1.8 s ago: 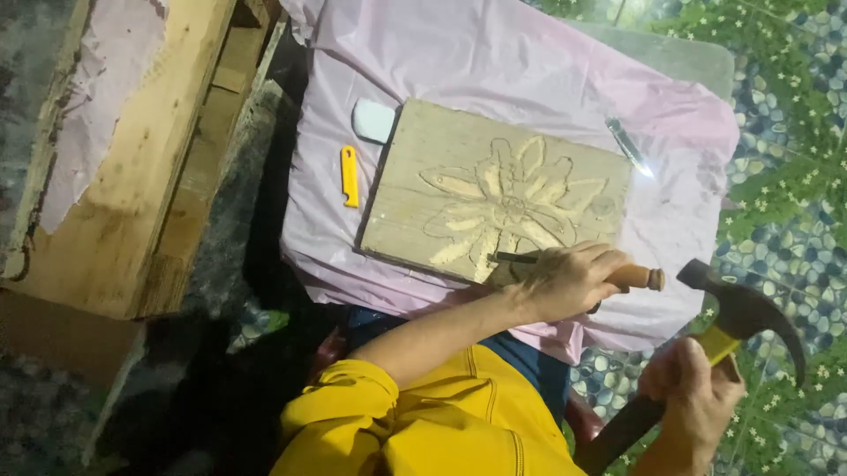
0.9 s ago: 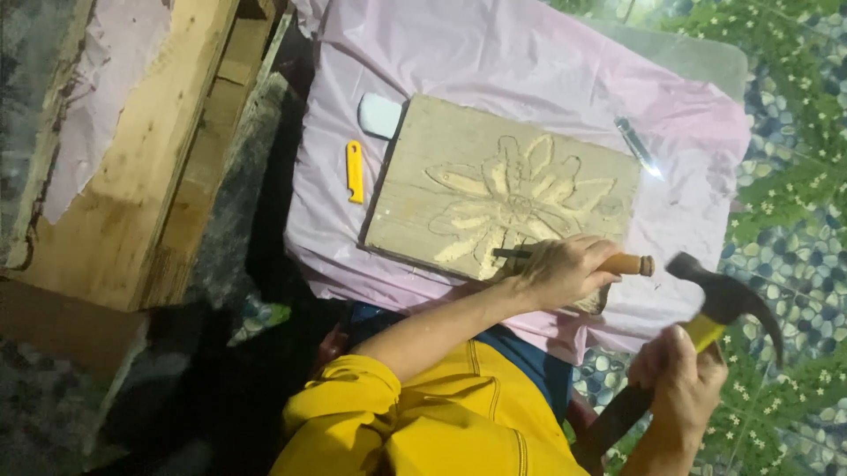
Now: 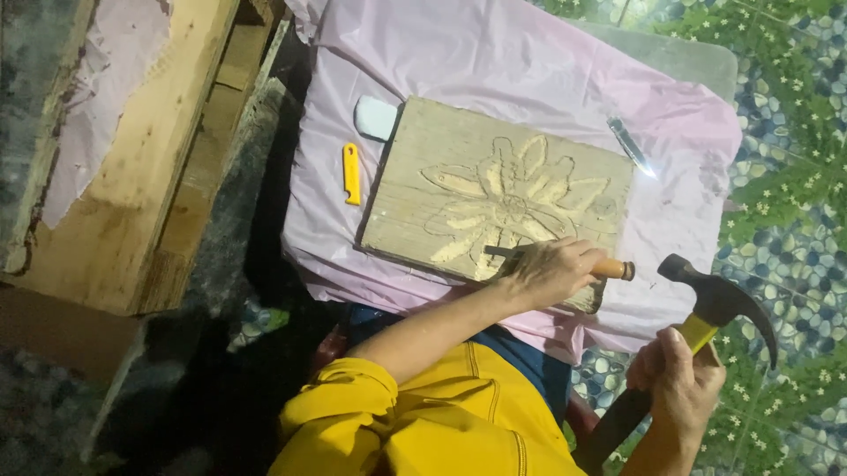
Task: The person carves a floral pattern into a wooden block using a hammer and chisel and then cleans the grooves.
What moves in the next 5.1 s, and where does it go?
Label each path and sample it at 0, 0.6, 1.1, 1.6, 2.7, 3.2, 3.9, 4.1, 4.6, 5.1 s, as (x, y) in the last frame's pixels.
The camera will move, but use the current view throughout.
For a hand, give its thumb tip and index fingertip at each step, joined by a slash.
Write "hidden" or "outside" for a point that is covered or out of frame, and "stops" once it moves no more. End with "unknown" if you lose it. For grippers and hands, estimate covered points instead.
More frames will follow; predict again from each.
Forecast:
claw hammer with yellow and black handle: (683, 348) (695, 356) (675, 345) (682, 357) (683, 355) (665, 349) (671, 361) (673, 363) (677, 360) (678, 358)
left hand: (591, 274)/(603, 259) (614, 273)/(621, 246) (599, 276)/(609, 260) (606, 281)/(616, 256) (605, 282)/(614, 258) (595, 285)/(603, 266) (595, 281)/(608, 256) (604, 275)/(610, 255) (596, 275)/(602, 252) (601, 280)/(605, 253)
right hand: (674, 330)/(668, 340) (685, 337)/(672, 360) (661, 331)/(658, 343) (675, 342)/(669, 348) (677, 341)/(673, 344) (652, 334)/(647, 339) (664, 345)/(654, 360) (664, 345)/(660, 353) (669, 345)/(661, 354) (669, 342)/(664, 346)

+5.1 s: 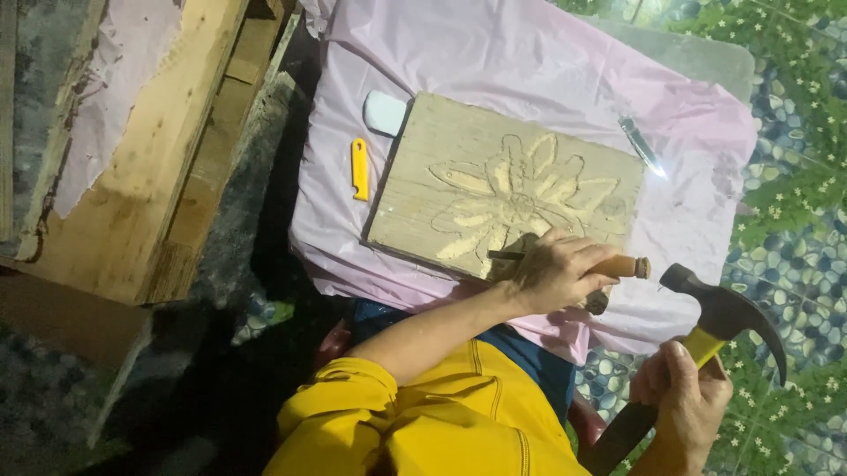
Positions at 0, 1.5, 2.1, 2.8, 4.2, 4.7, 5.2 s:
claw hammer with yellow and black handle: (687, 362) (689, 368) (686, 367) (688, 366) (685, 350) (677, 338) (681, 344)
chisel with wooden handle: (570, 262) (578, 246) (580, 250) (580, 258) (585, 248) (572, 245) (579, 247)
left hand: (610, 281)/(615, 253) (621, 264)/(625, 242) (618, 270)/(624, 241) (615, 280)/(624, 251) (620, 269)/(632, 239) (609, 262)/(623, 239) (617, 264)/(629, 241)
right hand: (678, 346)/(673, 349) (682, 349)/(676, 356) (678, 348)/(673, 355) (678, 350)/(673, 359) (678, 332)/(669, 340) (665, 322)/(655, 342) (670, 327)/(664, 349)

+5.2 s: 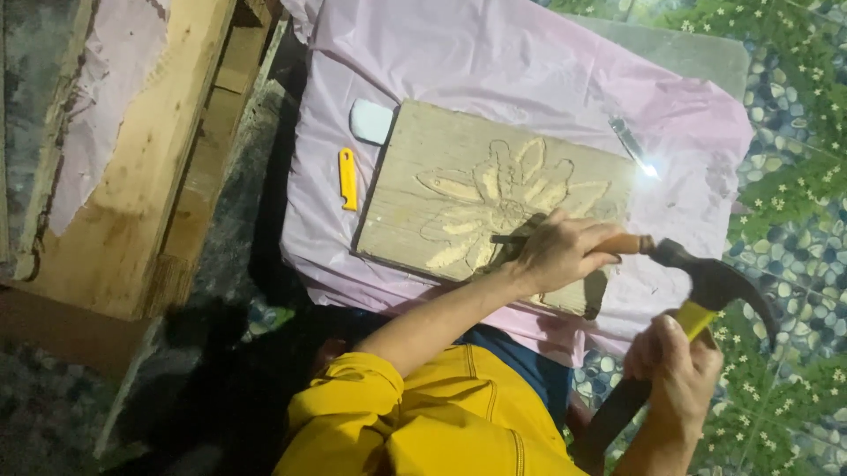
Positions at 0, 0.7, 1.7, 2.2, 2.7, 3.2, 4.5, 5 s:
claw hammer with yellow and black handle: (678, 337) (672, 337) (670, 345) (672, 345) (675, 346) (681, 352) stops
chisel with wooden handle: (573, 242) (574, 229) (568, 246) (565, 254) (563, 261) stops
left hand: (613, 258)/(623, 234) (614, 243)/(619, 212) (611, 263)/(615, 235) (606, 271)/(615, 245) (604, 279)/(608, 254) (604, 283)/(611, 255) (599, 279)/(604, 258) (593, 281)/(606, 261)
right hand: (666, 321)/(660, 343) (666, 320)/(658, 329) (660, 330)/(656, 330) (662, 330)/(657, 332) (663, 331)/(660, 331) (673, 336)/(667, 338) (678, 336)/(676, 334) (670, 336)/(661, 333)

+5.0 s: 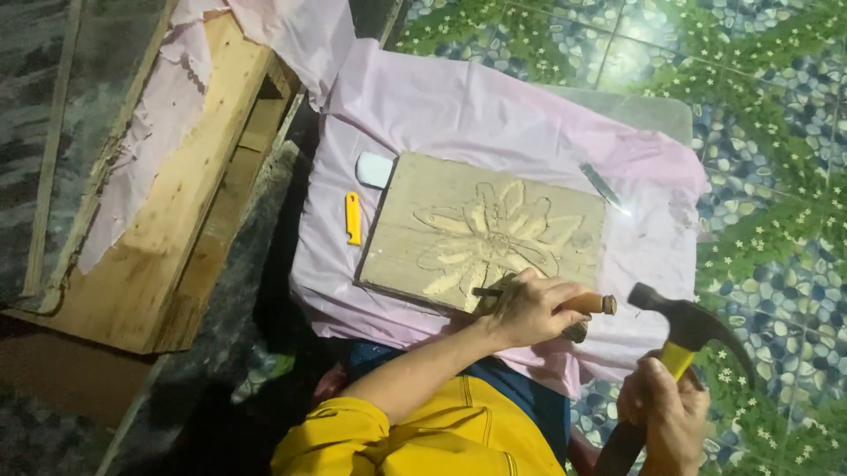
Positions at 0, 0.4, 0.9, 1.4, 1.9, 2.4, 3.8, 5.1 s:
claw hammer with yellow and black handle: (667, 377) (663, 383) (659, 386) (668, 383) (661, 372) (646, 236) (620, 211) (620, 211)
chisel with wooden handle: (545, 299) (546, 303) (545, 298) (547, 297) (553, 280) (424, 147) (437, 166) (437, 166)
small white sanding pad: (373, 169) (373, 169) (373, 169) (373, 169) (373, 169) (373, 169) (377, 188) (520, 270)
left hand: (579, 313)/(588, 294) (582, 320)/(593, 302) (582, 316)/(592, 291) (586, 315)/(595, 288) (593, 303)/(599, 273) (437, 154)/(445, 131) (395, 203)/(375, 184) (509, 271)/(511, 256)
right hand: (653, 363)/(645, 361) (656, 370)/(647, 378) (647, 374)/(640, 375) (660, 367)/(653, 386) (652, 360)/(650, 357) (629, 240)/(651, 249) (565, 242)/(565, 236) (522, 288)/(522, 278)

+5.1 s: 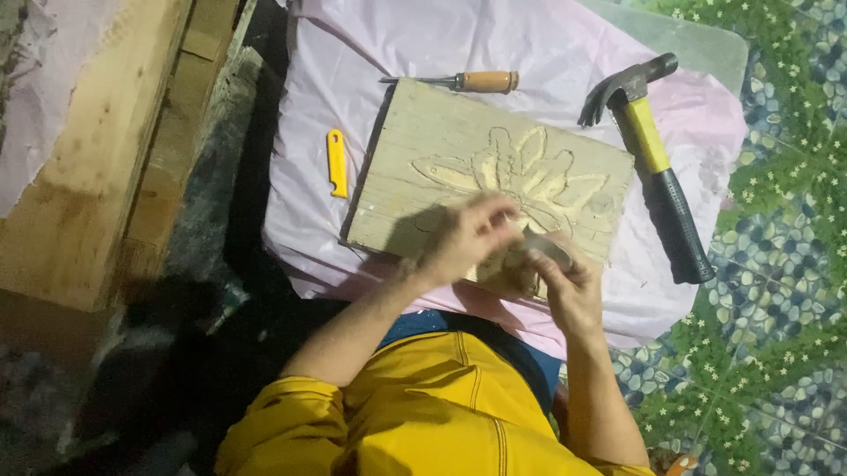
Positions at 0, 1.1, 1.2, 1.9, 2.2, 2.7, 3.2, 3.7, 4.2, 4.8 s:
small white sanding pad: (545, 251) (483, 269) (512, 246) (498, 255) (478, 269) (488, 246) (511, 259) (485, 247) (479, 268) (488, 253)
left hand: (512, 229)/(517, 212) (453, 169)/(446, 159) (453, 169)/(445, 162) stops
right hand: (524, 250)/(525, 238) (483, 282)/(475, 280) (506, 261)/(499, 256) (505, 268)/(496, 268) (479, 286)/(480, 293) (483, 262)/(484, 269) (513, 284)/(501, 282) (482, 268)/(484, 266) (481, 287)/(479, 292) (492, 277)/(488, 288)

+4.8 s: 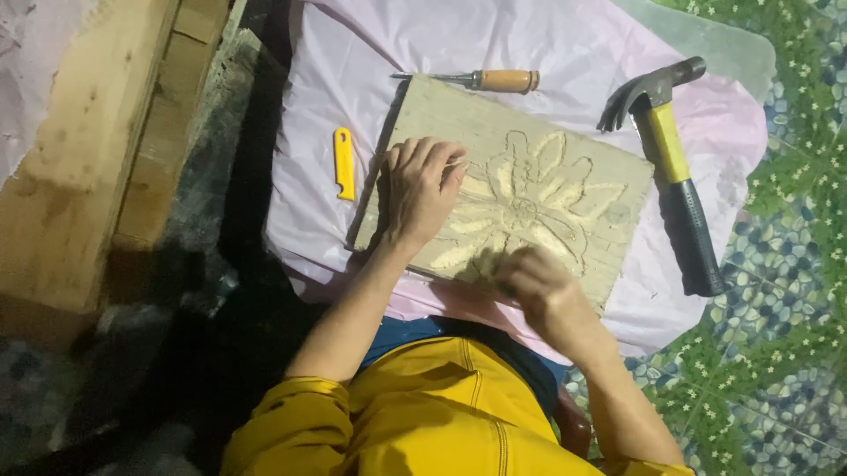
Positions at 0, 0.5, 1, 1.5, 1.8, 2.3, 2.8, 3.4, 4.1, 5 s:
small white sanding pad: (506, 263) (487, 279) (511, 255) (541, 310) (545, 263) (529, 249) (529, 268) (531, 243) (502, 290) (559, 245)
left hand: (465, 163)/(463, 153) (464, 162)/(463, 155) (465, 162)/(463, 154) (488, 259)/(497, 237) (499, 288)/(473, 280) (496, 249)/(483, 244) (493, 248)/(481, 244) (495, 246)/(484, 242) (495, 246)/(485, 244) (494, 192)/(491, 189)
right hand: (504, 281)/(498, 290) (484, 290)/(483, 303) (498, 265)/(493, 266) (528, 319)/(531, 303) (547, 267)/(542, 262) (534, 251)/(526, 247) (515, 273)/(516, 284) (527, 244)/(520, 249) (493, 316)/(494, 325) (558, 253)/(558, 244)

